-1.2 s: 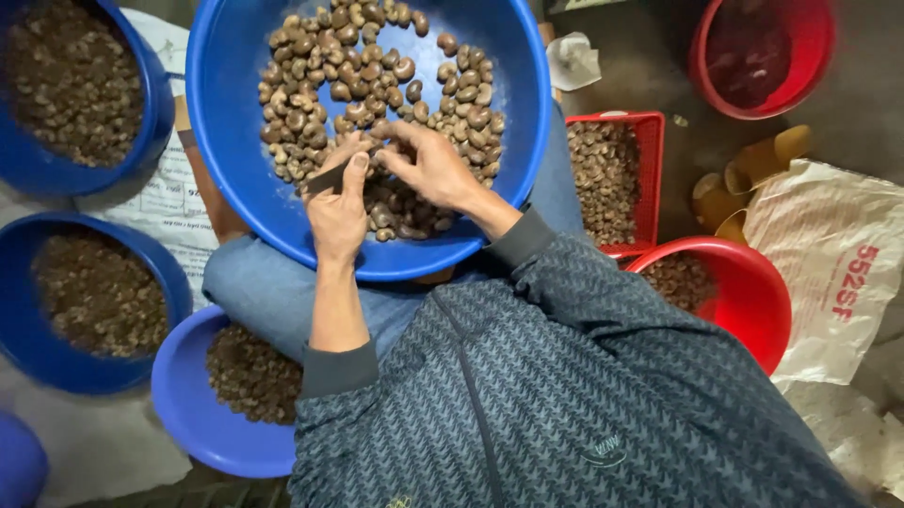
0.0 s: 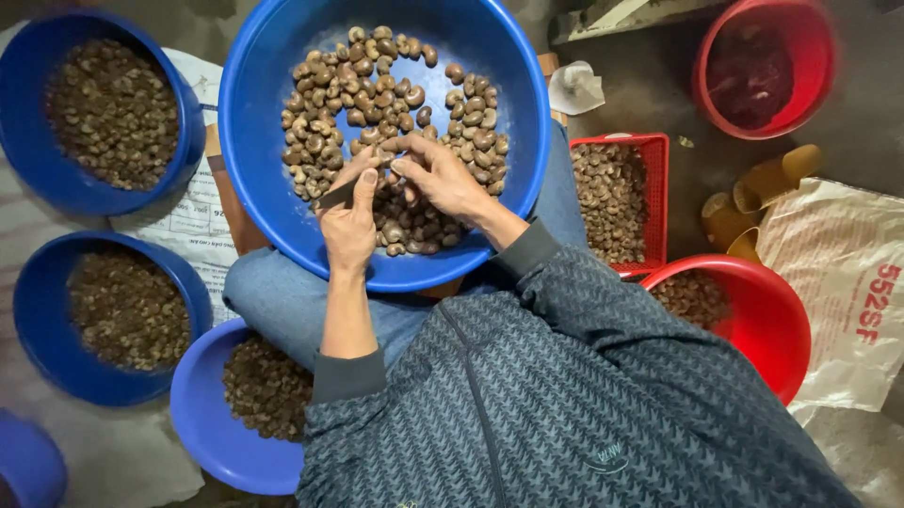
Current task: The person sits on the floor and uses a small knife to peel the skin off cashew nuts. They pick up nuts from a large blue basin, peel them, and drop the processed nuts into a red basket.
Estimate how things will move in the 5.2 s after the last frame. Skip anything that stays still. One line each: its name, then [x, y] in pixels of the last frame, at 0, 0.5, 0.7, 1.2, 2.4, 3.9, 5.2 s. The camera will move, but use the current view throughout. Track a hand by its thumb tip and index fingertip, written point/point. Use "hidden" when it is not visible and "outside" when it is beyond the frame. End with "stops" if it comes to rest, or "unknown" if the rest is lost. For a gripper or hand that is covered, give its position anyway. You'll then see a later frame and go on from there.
small dark knife: [338, 195] [339, 192] [332, 192] [310, 194] [303, 191] [323, 197] [325, 202]
left hand: [371, 173]/[377, 162] [374, 170]/[379, 163] [365, 172]/[370, 162] [334, 165]/[349, 160] [329, 169]/[333, 157] [351, 170]/[360, 159] [360, 178]/[363, 162]
right hand: [400, 163]/[386, 143] [395, 168]/[388, 148] [396, 168]/[389, 148] [484, 129]/[478, 107] [406, 178]/[383, 158] [383, 159]/[377, 139] [386, 177]/[386, 149]

